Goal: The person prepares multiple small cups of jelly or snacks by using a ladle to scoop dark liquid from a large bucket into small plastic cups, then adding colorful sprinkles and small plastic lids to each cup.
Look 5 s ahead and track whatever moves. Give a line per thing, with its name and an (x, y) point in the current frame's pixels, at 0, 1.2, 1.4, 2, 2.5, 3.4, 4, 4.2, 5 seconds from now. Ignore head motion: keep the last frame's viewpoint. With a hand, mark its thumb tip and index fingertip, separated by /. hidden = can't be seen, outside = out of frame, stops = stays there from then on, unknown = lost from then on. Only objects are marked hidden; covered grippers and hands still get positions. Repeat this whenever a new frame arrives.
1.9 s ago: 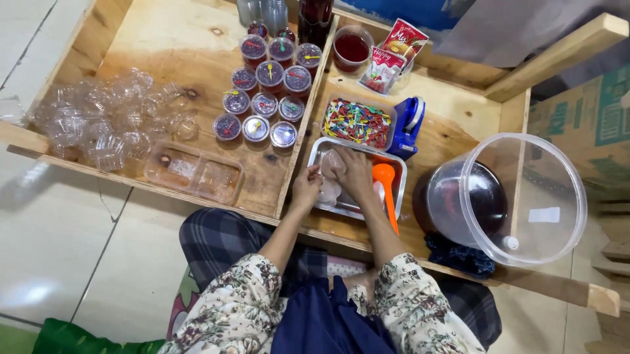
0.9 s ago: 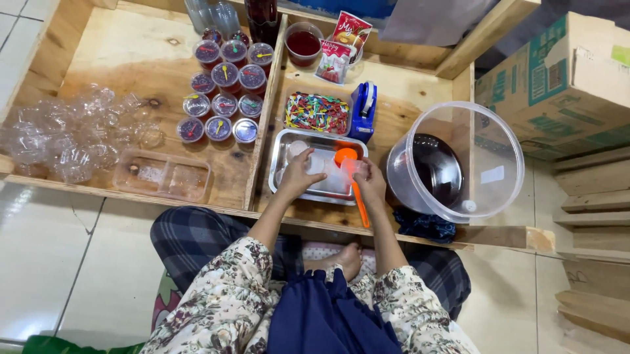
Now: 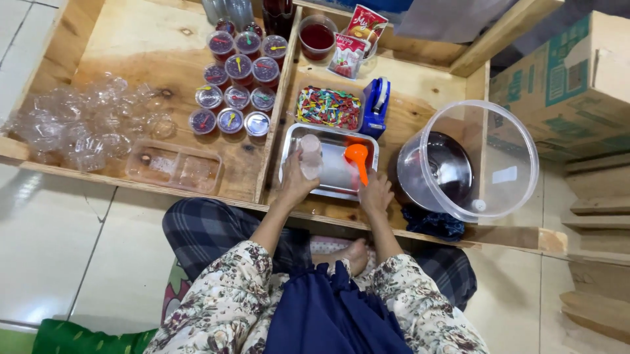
orange plastic ladle: (361, 169) (427, 172) (425, 156) (436, 188) (448, 158) (445, 166) (429, 163) (448, 157) (442, 156)
small clear plastic cup: (311, 165) (335, 168) (334, 170) (338, 172) (334, 173) (337, 176) stops
left hand: (319, 181)/(303, 149) (339, 184)/(330, 152) (337, 185)/(328, 152) (340, 188)/(331, 157) (339, 189)/(328, 159) (342, 193)/(331, 161) stops
right hand: (359, 181)/(368, 169) (440, 177)/(432, 168) (444, 156)/(436, 153) (453, 190)/(452, 190) (463, 164)/(460, 168) (464, 170)/(464, 172) (451, 165)/(449, 167) (466, 163)/(464, 165) (459, 163)/(458, 164)

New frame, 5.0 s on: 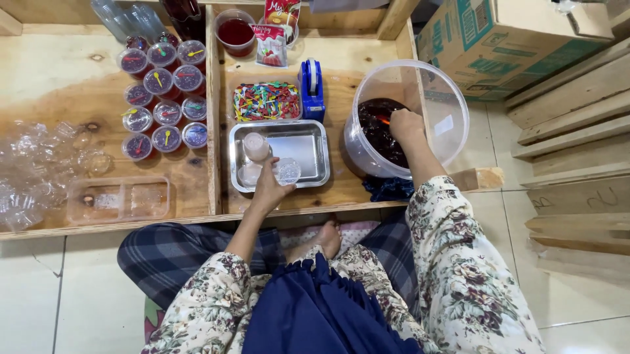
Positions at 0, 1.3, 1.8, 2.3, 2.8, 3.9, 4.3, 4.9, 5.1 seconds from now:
orange plastic ladle: (385, 121) (376, 143) (396, 135) (375, 139) (379, 147) (382, 147) (386, 120) (414, 129) (421, 129)
small clear plastic cup: (286, 171) (293, 175) (292, 176) (291, 177) (296, 178) (300, 178) (299, 179) (315, 168) (327, 153)
left hand: (295, 187)/(277, 159) (305, 187)/(282, 162) (305, 189)/(284, 163) (302, 190)/(281, 164) (307, 189)/(287, 164) (311, 190)/(291, 165) (310, 191)/(290, 164) (323, 183)/(305, 153) (332, 170)/(316, 137)
right hand: (400, 125)/(400, 126) (390, 137)/(390, 138) (408, 133)/(410, 134) (392, 133)/(390, 133) (393, 145)/(392, 145) (391, 151)/(387, 149) (402, 112)/(400, 117) (466, 121)/(452, 129) (490, 125)/(471, 132)

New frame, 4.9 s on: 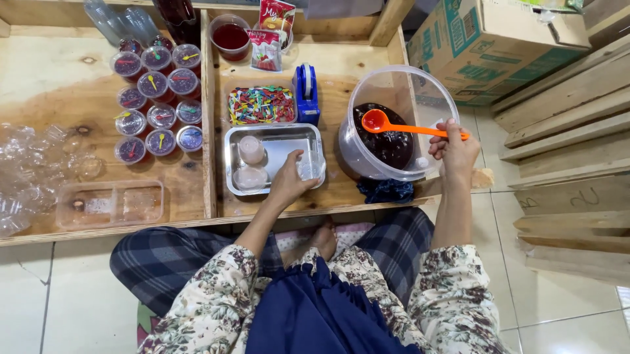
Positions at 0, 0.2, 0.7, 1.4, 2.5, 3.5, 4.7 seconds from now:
orange plastic ladle: (406, 128) (412, 127) (374, 138) (392, 132) (412, 137) (370, 141) (403, 130)
small clear plastic cup: (310, 167) (322, 152) (327, 138) (322, 141) (326, 147) (323, 141) (325, 147)
left hand: (318, 182)/(300, 152) (327, 168)/(311, 136) (334, 156)/(317, 125) (328, 156)/(313, 127) (331, 161)/(316, 132) (331, 157)/(313, 126) (331, 161)/(316, 132)
right hand: (455, 120)/(442, 128) (477, 123)/(460, 130) (425, 138)/(415, 139) (443, 157)/(431, 150) (479, 137)/(459, 140) (414, 170)/(405, 162) (475, 132)/(453, 133)

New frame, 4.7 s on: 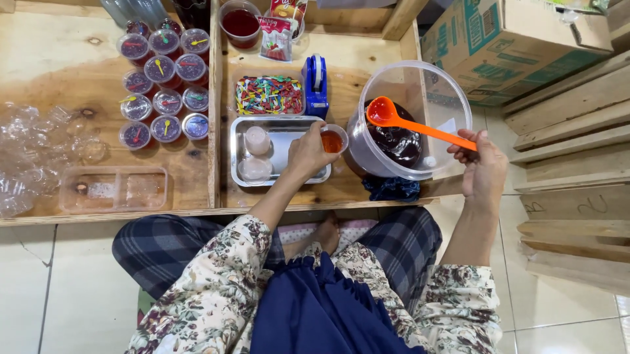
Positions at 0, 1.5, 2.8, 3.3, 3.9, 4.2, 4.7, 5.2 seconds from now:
orange plastic ladle: (413, 126) (267, 122) (286, 143) (278, 152) (278, 149) (272, 144) (269, 94) (269, 94)
small clear plastic cup: (332, 140) (309, 136) (290, 157) stops
left hand: (338, 155)/(324, 124) (317, 150)/(302, 124) (279, 169)/(274, 152) (260, 169)/(260, 170) (242, 161)/(239, 158) (235, 165)/(236, 160) stops
right hand: (487, 132)/(464, 131) (355, 195)/(355, 179) (341, 177)/(343, 170) (334, 182)/(335, 174) (325, 183)/(323, 177) (320, 183)/(316, 178) (283, 169)/(281, 164) (272, 163)/(273, 161)

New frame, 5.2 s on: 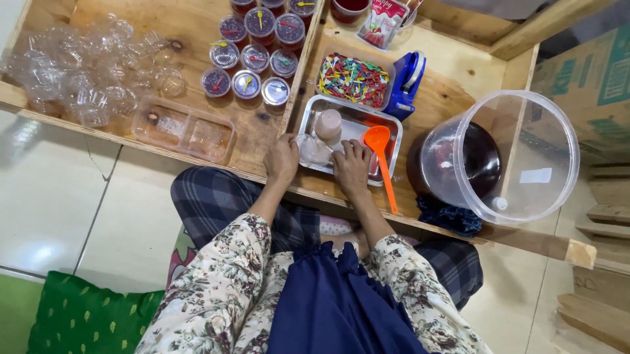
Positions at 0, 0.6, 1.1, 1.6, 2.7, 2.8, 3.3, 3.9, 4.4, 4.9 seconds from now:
small clear plastic cup: (352, 152) (358, 157) (356, 155) (355, 153) (356, 150) (356, 149) (355, 140) stops
small clear plastic lid: (310, 148) (361, 155) (356, 152) (355, 151) (356, 148) (356, 147) (356, 138) stops
left hand: (294, 144)/(294, 138) (312, 147)/(313, 139) (347, 161)/(346, 140) (345, 160)/(346, 140) (346, 152)/(345, 139) (344, 144)/(345, 137) (344, 135)/(347, 126) (344, 132)/(346, 126) (344, 134)/(344, 127) (343, 135)/(342, 130)
right hand: (333, 156)/(334, 154) (376, 158)/(376, 160) (367, 158)/(371, 147) (357, 164)/(363, 142) (354, 165)/(364, 142) (353, 164)/(364, 142) (358, 145)/(366, 133) (371, 111)/(368, 99) (364, 111)/(359, 106) (373, 104)/(370, 93)

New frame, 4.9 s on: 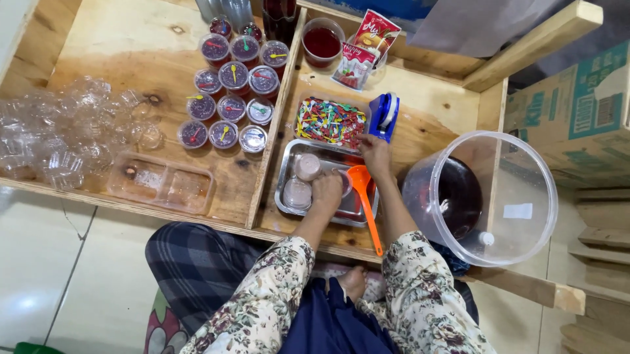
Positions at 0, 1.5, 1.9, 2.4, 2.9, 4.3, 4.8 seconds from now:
small clear plastic cup: (342, 184) (333, 207) (269, 173) (211, 120) (205, 72) (206, 80) (206, 80)
small clear plastic lid: (342, 182) (332, 205) (268, 172) (209, 117) (204, 69) (205, 77) (205, 77)
tiny red plastic spoon: hidden (333, 204) (270, 171) (211, 117) (205, 70) (205, 77) (205, 77)
small clear plastic cup: hidden hidden hidden hidden hidden (309, 165) (333, 166)
left hand: (332, 179)/(332, 173) (328, 201)/(323, 188) (269, 173)/(262, 161) (216, 126)/(208, 119) (204, 80)/(197, 73) (299, 183)/(299, 168) (313, 191)/(305, 176)
right hand: (360, 148)/(356, 138) (350, 198)/(351, 190) (293, 167)/(293, 157) (234, 117)/(233, 107) (246, 97)/(235, 75) (308, 177)/(319, 155) (335, 172)/(348, 152)

